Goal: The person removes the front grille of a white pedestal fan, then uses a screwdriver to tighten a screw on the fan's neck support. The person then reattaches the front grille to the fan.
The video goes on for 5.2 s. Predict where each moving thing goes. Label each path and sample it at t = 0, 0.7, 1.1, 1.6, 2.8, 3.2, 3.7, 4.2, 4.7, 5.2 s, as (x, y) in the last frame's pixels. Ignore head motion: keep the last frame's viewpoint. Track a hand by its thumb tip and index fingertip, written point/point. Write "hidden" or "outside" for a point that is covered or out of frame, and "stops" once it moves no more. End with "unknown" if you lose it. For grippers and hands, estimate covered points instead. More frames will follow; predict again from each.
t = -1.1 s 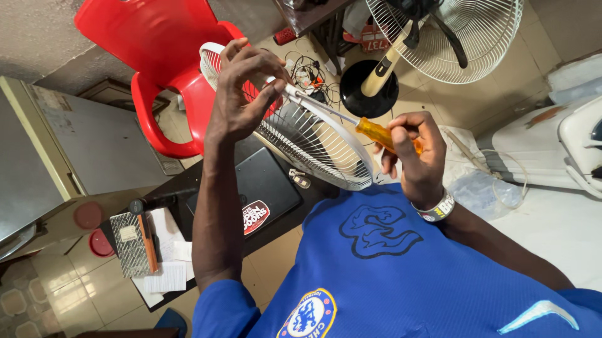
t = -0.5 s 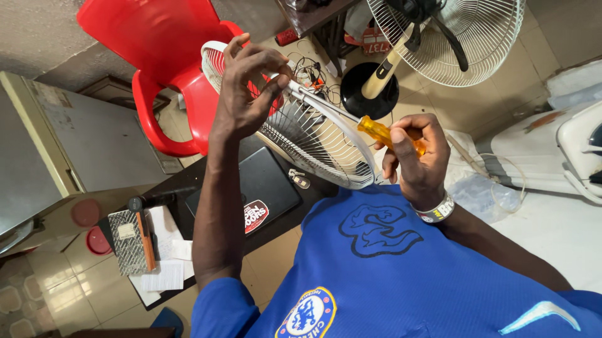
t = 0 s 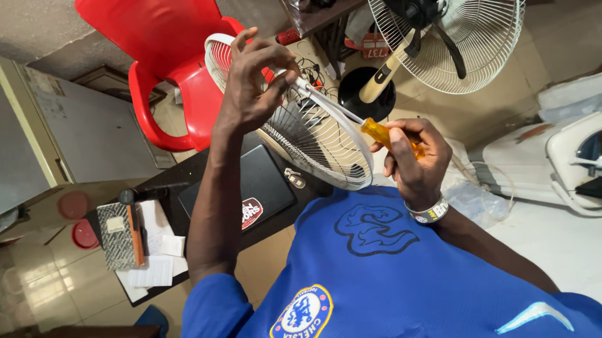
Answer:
white wire fan grille: (293, 122) (293, 123) (291, 124) (294, 121) (291, 117) (288, 115) (286, 108) (285, 104) (276, 103) (271, 100)
orange-handled screwdriver: (370, 127) (370, 121) (374, 118) (379, 116) (374, 114) (373, 113) (372, 105) (370, 102) (386, 120) (387, 109)
left hand: (297, 77)/(295, 64) (296, 72)/(291, 67) (296, 72)/(294, 66) (298, 69)/(296, 65) (298, 63)/(296, 63) (298, 63)/(295, 61) (287, 61)/(286, 61) (285, 57)/(280, 57) (268, 51)/(262, 48) (258, 44)/(250, 44)
right hand: (397, 133)/(391, 128) (395, 130)/(397, 122) (401, 123)/(403, 121) (406, 122)/(409, 113) (390, 129)/(396, 111) (398, 116)/(392, 113) (396, 100)/(387, 105) (367, 122)/(380, 102) (376, 145)/(382, 130) (374, 126)/(381, 115)

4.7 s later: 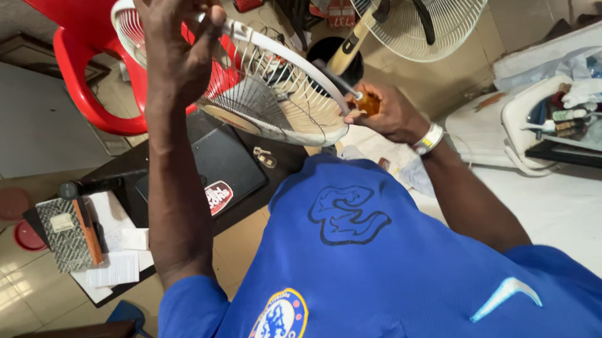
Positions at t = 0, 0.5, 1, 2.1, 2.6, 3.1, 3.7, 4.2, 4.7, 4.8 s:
orange-handled screwdriver: (356, 95) (356, 83) (361, 77) (353, 85) (359, 75) (345, 54) (355, 50) (351, 52) (349, 55) (351, 49)
left hand: (218, 14)/(210, 10) (205, 5)/(196, 5) (217, 19)/(211, 26) (184, 19)/(180, 30) (199, 24)/(197, 29) (202, 29)/(207, 20) (88, 55)/(100, 45) (239, 34)/(234, 9) (239, 31)/(236, 18) (238, 32)/(236, 18)
right hand: (346, 122)/(352, 106) (344, 102)/(350, 90) (346, 97)/(352, 91) (345, 109)/(341, 100) (346, 99)/(339, 87) (334, 82)/(328, 75) (343, 78)/(338, 68) (342, 81)/(336, 72) (342, 84)/(334, 68) (342, 76)/(338, 57)

